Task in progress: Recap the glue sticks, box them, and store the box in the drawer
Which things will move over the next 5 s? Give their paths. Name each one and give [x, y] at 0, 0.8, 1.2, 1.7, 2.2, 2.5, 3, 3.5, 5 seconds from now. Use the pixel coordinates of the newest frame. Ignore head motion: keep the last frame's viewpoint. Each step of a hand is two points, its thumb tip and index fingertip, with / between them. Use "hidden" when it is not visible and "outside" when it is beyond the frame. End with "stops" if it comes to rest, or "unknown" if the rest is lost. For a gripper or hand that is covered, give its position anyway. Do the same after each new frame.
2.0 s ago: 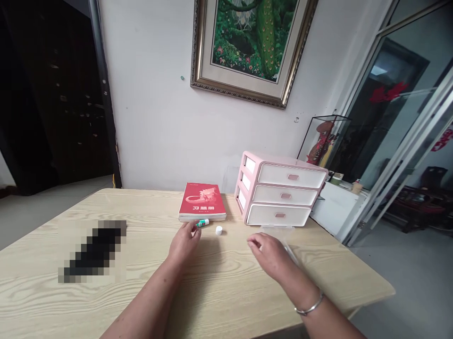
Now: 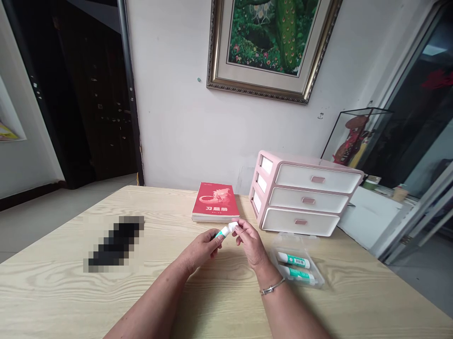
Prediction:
green and white glue stick: [222, 234] [221, 235] [221, 236] [220, 237] [221, 237] [220, 240] [219, 237] [220, 238] [203, 236]
white glue stick cap: [233, 226] [230, 229] [228, 232] [227, 233] [227, 234] [227, 237] [226, 233] [227, 235] [204, 227]
left hand: [226, 234]/[222, 244] [224, 237]/[221, 245] [224, 239]/[220, 246] [225, 239]/[225, 246] [225, 240]/[225, 247] [226, 242]/[227, 245] [224, 239]/[221, 246] [223, 243]/[223, 243] [205, 221]/[204, 237]
right hand: [236, 226]/[232, 220] [234, 229]/[230, 222] [231, 233]/[227, 224] [228, 234]/[226, 227] [227, 234]/[226, 231] [227, 233]/[228, 235] [229, 232]/[225, 228] [227, 231]/[228, 236] [229, 229]/[225, 243]

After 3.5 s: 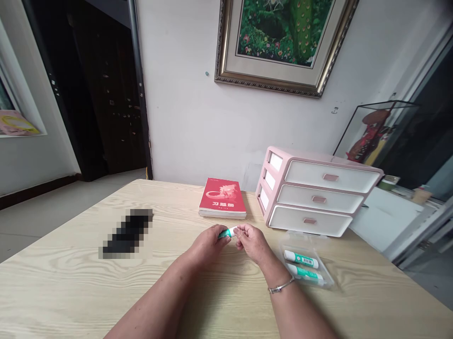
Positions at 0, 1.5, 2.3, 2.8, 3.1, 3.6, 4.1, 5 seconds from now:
green and white glue stick: [226, 234] [210, 231] [255, 242] [305, 268] [300, 267] [263, 255] [245, 249] [242, 250]
green and white glue stick: [302, 259] [302, 259] [302, 259] [302, 259] [302, 259] [263, 247] [245, 241] [242, 242]
white glue stick cap: [234, 231] [210, 222] [252, 231] [278, 252] [292, 263] hidden hidden hidden
clear plastic box: [304, 261] [304, 261] [304, 261] [304, 261] [304, 261] [263, 249] [247, 244] [244, 250]
left hand: [230, 238]/[229, 238] [212, 216]/[211, 232] [236, 231]/[237, 222] [239, 242]/[241, 241] [241, 243]/[242, 246] [240, 244]/[231, 225] [236, 252]/[226, 215] [224, 259]/[234, 244]
right hand: [234, 227]/[234, 232] [235, 224]/[232, 239] [252, 247]/[251, 233] [310, 267]/[300, 258] [314, 266]/[304, 254] [270, 268]/[273, 243] [265, 253]/[267, 226] [259, 271]/[248, 251]

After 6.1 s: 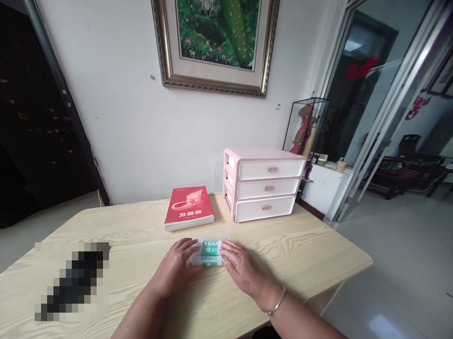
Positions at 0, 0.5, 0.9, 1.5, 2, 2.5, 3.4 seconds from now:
green and white glue stick: [210, 252] [210, 251] [209, 252] [233, 229] hidden hidden hidden
green and white glue stick: [210, 245] [211, 244] [209, 245] [230, 224] hidden hidden hidden
clear plastic box: [210, 252] [213, 251] [212, 251] [235, 227] [268, 207] hidden hidden
white drawer with pink handle: [265, 208] [265, 208] [264, 209] [272, 220] [282, 232] [282, 232] [267, 210]
left hand: [200, 266]/[203, 249] [200, 266]/[212, 235] [201, 266]/[210, 236] [234, 242]/[228, 215] [269, 216]/[257, 199] unknown
right hand: [225, 260]/[218, 249] [263, 214]/[261, 217] [263, 204]/[262, 209] [269, 218]/[270, 221] [278, 229]/[278, 232] [278, 229]/[278, 233] [262, 205]/[263, 210]

